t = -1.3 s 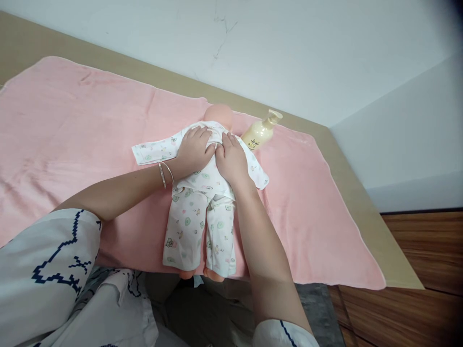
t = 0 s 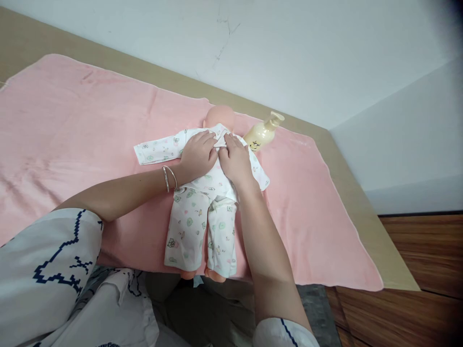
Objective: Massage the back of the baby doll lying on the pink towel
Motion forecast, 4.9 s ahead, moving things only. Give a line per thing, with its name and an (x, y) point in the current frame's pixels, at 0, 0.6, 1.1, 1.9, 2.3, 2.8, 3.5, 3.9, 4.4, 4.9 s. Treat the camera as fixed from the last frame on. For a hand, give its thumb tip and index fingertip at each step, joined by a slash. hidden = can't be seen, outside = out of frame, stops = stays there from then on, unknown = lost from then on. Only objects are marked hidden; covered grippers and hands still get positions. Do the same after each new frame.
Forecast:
left hand: (212, 148)/(218, 142) (217, 152)/(224, 145) (212, 150)/(212, 130) (214, 151)/(221, 146) (212, 150)/(213, 148) (215, 148)/(215, 135) (216, 149)/(218, 145) (213, 148)/(218, 130) (215, 150)/(217, 143) (212, 148)/(217, 137)
right hand: (224, 148)/(222, 136) (223, 149)/(221, 134) (226, 149)/(221, 154) (224, 148)/(218, 135) (225, 148)/(225, 144) (225, 149)/(226, 128) (223, 148)/(223, 132) (224, 149)/(220, 138) (224, 148)/(224, 132) (225, 149)/(219, 138)

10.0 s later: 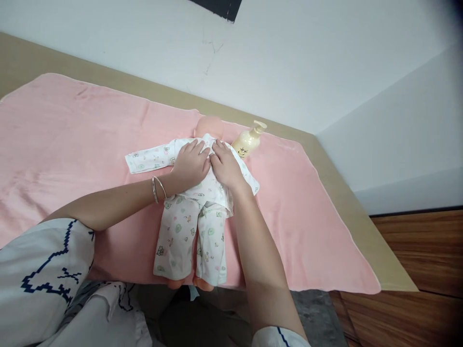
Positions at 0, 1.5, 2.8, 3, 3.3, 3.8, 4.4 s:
left hand: (206, 159)/(211, 151) (200, 152)/(203, 142) (200, 152)/(203, 145) (200, 153)/(204, 143) (214, 170)/(217, 154) (243, 107)/(256, 115) (232, 111)/(244, 122)
right hand: (212, 155)/(206, 145) (210, 149)/(213, 133) (208, 148)/(203, 155) (208, 151)/(203, 153) (238, 141)/(227, 125) (273, 126)/(272, 108) (251, 138)/(248, 123)

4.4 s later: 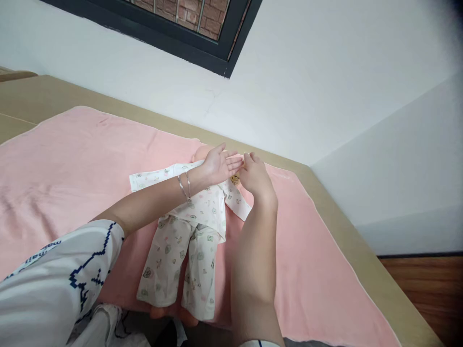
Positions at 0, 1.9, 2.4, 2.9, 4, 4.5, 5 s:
left hand: (226, 144)/(238, 152) (189, 162)/(212, 118) (220, 321)/(255, 205) (206, 164)/(213, 143) (195, 172)/(202, 166) (199, 174)/(200, 163) (201, 177)/(207, 167)

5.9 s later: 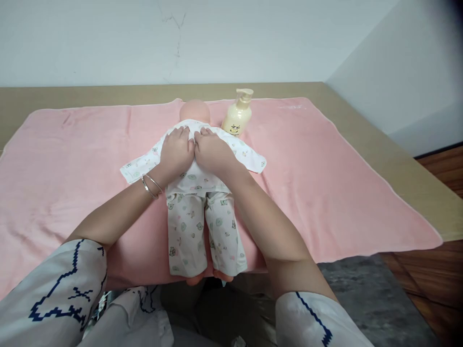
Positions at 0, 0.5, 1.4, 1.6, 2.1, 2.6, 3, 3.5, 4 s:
left hand: (193, 140)/(193, 129) (193, 137)/(194, 130) (191, 137)/(191, 127) (191, 137)/(191, 127) (190, 140)/(192, 129) (190, 141)/(190, 128) (196, 145)/(196, 133) (189, 136)/(184, 126) (196, 146)/(197, 134)
right hand: (198, 143)/(196, 134) (198, 145)/(195, 136) (196, 143)/(196, 130) (196, 144)/(192, 128) (201, 130)/(195, 120) (202, 140)/(193, 128) (203, 140)/(199, 123) (199, 145)/(195, 133) (201, 138)/(197, 126)

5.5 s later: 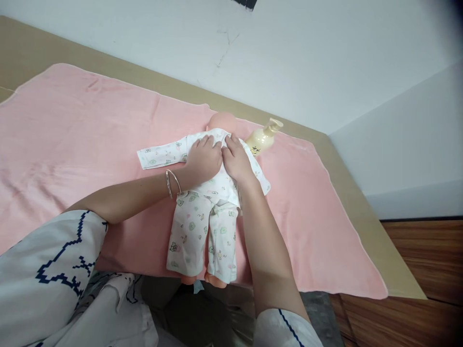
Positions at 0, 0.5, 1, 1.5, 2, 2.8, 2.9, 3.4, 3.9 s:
right hand: (225, 148)/(219, 139) (223, 151)/(217, 149) (225, 149)/(223, 139) (225, 151)/(218, 145) (227, 150)/(221, 146) (225, 146)/(223, 138) (225, 146)/(221, 140) (228, 148)/(222, 154) (223, 143)/(222, 130)

